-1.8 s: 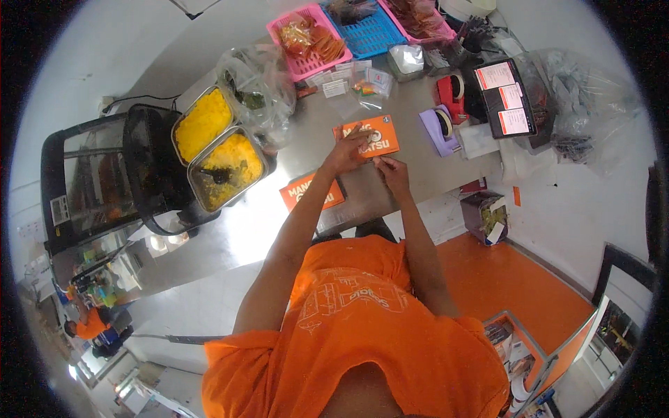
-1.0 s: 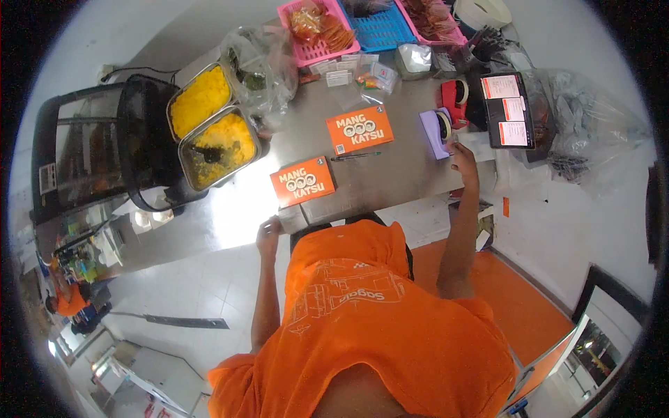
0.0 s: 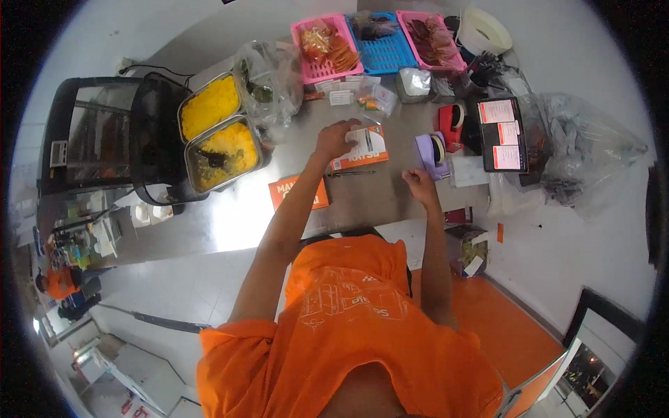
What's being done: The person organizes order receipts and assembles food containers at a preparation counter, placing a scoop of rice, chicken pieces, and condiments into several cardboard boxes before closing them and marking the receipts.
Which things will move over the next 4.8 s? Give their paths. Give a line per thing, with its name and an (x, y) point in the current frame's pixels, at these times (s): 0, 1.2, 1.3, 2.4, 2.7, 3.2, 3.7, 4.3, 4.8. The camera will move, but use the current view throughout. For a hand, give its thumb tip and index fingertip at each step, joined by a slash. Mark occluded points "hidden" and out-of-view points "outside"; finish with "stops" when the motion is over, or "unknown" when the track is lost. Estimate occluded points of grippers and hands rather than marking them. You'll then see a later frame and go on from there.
closed orange Mang Katsu box: (360, 146) (360, 163) (362, 162) (366, 146) (369, 145) (365, 145) (342, 147) (322, 133) (322, 133)
closed orange Mang Katsu box: (298, 193) (298, 193) (298, 193) (298, 193) (298, 193) (304, 206) (312, 158) (311, 146) (311, 146)
white paper receipt: (363, 142) (358, 163) (360, 164) (365, 149) (368, 148) (364, 146) (341, 145) (319, 134) (319, 134)
left hand: (354, 140)/(358, 126) (355, 191)/(355, 161) (355, 190)/(357, 160) (355, 175)/(362, 147) (354, 174)/(363, 146) (296, 220)/(312, 181) (309, 152)/(294, 148) (256, 231)/(265, 239) (197, 268)/(206, 270)
right hand: (403, 169)/(406, 171) (449, 160)/(451, 159) (444, 162)/(442, 165) (367, 168)/(372, 177) (369, 171)/(380, 180) (363, 155)/(388, 128) (328, 165)/(348, 128) (255, 209)/(252, 205) (175, 194)/(172, 191)

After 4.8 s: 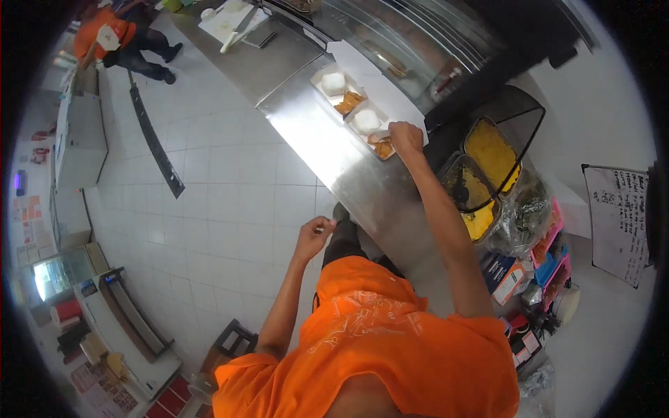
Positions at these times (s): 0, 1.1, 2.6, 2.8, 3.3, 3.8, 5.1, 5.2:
orange-lidded box of rice and chicken pieces: (374, 130) (359, 208) (438, 253) stops
open box of rice and katsu: (339, 90) (339, 90) (331, 106) (353, 155) (382, 190) stops
white paper receipt: hidden (318, 129) (280, 198) (319, 210) (453, 230) (478, 264) (499, 242) (497, 242)
left hand: (332, 222)/(332, 230) (321, 120)/(326, 114) (277, 189)/(285, 169) (326, 207)/(335, 189) (462, 214)/(472, 203) (486, 246)/(483, 229) (506, 212)/(511, 204) (502, 212)/(511, 205)
right hand: (384, 137)/(380, 128) (385, 221)/(389, 213) (349, 126)/(354, 128) (370, 179)/(372, 181) (494, 224)/(488, 223) (514, 196)/(516, 197) (439, 267)/(439, 257) (441, 264)/(441, 254)

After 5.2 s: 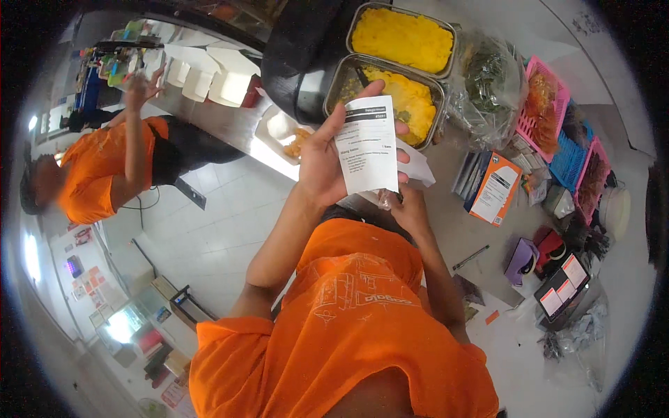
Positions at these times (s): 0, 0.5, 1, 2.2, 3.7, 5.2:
white paper receipt: (368, 144) (348, 145) (325, 168) (319, 205) (429, 220) (273, 201)
green lettuce leaf: (395, 198) (391, 185) (386, 173) stops
left hand: (338, 101)/(378, 84) (311, 106)/(355, 87) (293, 139)/(326, 113) (297, 175)/(322, 165) (435, 196)/(430, 190) (272, 200)/(290, 176)
right hand: (388, 190)/(388, 178) (408, 168)/(412, 156) (492, 86)/(499, 84) (535, 163)/(534, 159) (579, 145)/(580, 147) (377, 104)/(375, 101)

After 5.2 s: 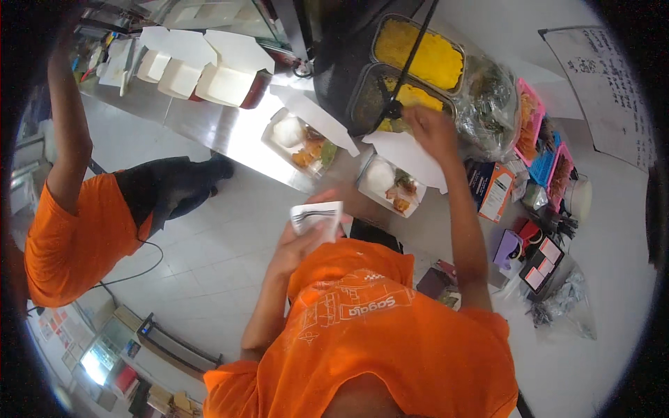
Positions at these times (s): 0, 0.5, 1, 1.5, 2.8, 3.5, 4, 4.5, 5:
orange-lidded box of rice and chicken pieces: (392, 184) (398, 196) (391, 195) (390, 195) (391, 194) (400, 190) (394, 185) (394, 191) (395, 191)
white paper receipt: (317, 220) (377, 165) (382, 164) (374, 166) (379, 159) (398, 170) (401, 165) (425, 153) (391, 169)
black serving scoop: (391, 107) (389, 110) (386, 126) (386, 130) (410, 140) (448, 213) (394, 191) (404, 197) (437, 119)
left hand: (324, 219)/(329, 190) (394, 179)/(391, 163) (383, 159)/(388, 159) (377, 155)/(383, 157) (392, 144)/(393, 147) (398, 178)/(414, 162) (400, 172)/(418, 161) (426, 162)/(440, 152) (392, 143)/(397, 149)
right hand: (404, 117)/(400, 114) (393, 99)/(383, 100) (401, 121)/(386, 110) (399, 125)/(393, 116) (426, 138)/(422, 127) (459, 218)/(452, 206) (401, 205)/(406, 187) (407, 213)/(416, 199) (438, 137)/(449, 115)

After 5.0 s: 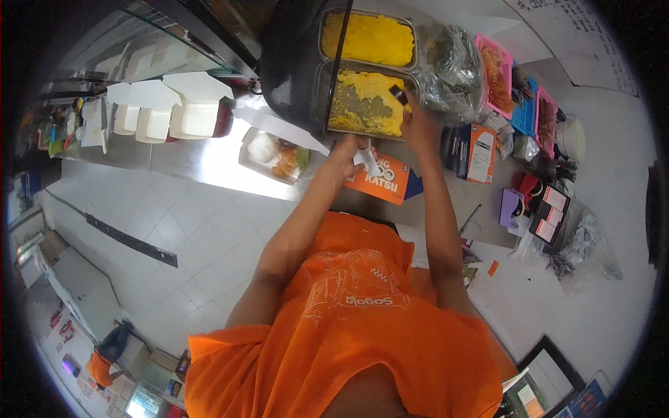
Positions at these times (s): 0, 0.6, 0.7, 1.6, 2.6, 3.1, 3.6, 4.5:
white paper receipt: (367, 158) (366, 154) (363, 155) (374, 148) (331, 193) (222, 155) (221, 161) (347, 193)
black serving scoop: (399, 96) (378, 116) (376, 126) (384, 120) (409, 113) (279, 158) (284, 154) (371, 91)
left hand: (362, 132)/(368, 136) (366, 135)/(369, 134) (362, 136)/(366, 135) (369, 133)/(371, 126) (322, 175)/(333, 167) (213, 152)/(198, 135) (210, 156)/(213, 146) (353, 180)/(353, 175)
right hand: (404, 114)/(409, 89) (390, 128)/(383, 107) (388, 132)/(380, 113) (396, 127)/(386, 109) (414, 107)/(420, 115) (286, 170)/(281, 152) (291, 175)/(289, 155) (461, 213)/(467, 212)

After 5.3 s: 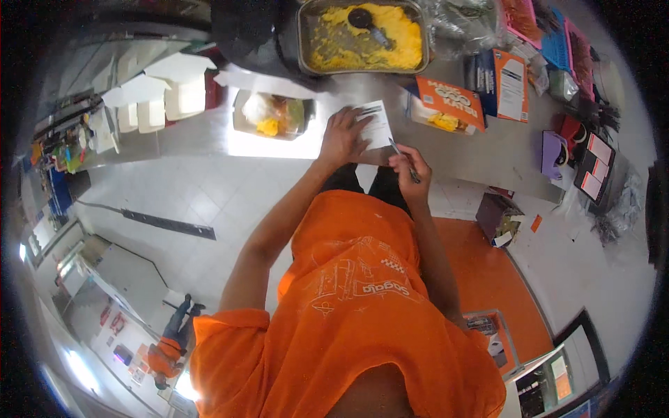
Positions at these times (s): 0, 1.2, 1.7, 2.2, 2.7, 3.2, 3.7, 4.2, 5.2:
dark pen: (403, 160) (382, 154) (393, 153) (473, 136) (533, 127) stops
orange-lidded box of rice and chicken pieces: (446, 107) (446, 107) (446, 107) (446, 107) (441, 104) (405, 108) (410, 104) (391, 112) (395, 107)
white paper receipt: (372, 124) (378, 123) (380, 122) (379, 122) (381, 121) (361, 126) (368, 127) (381, 150) (373, 141)
left hand: (367, 138)/(368, 111) (368, 141)/(376, 117) (368, 140)/(376, 116) (370, 139)/(382, 119) (380, 144)/(394, 132) (383, 150)/(390, 137) (382, 158)/(394, 142) (391, 159)/(384, 142) (372, 116)/(395, 86)
right hand: (403, 155)/(398, 145) (379, 148)/(378, 138) (392, 147)/(393, 137) (475, 125)/(492, 110) (437, 120)/(442, 91) (404, 130)/(408, 89) (421, 124)/(411, 80) (404, 134)/(391, 91) (407, 128)/(398, 89)

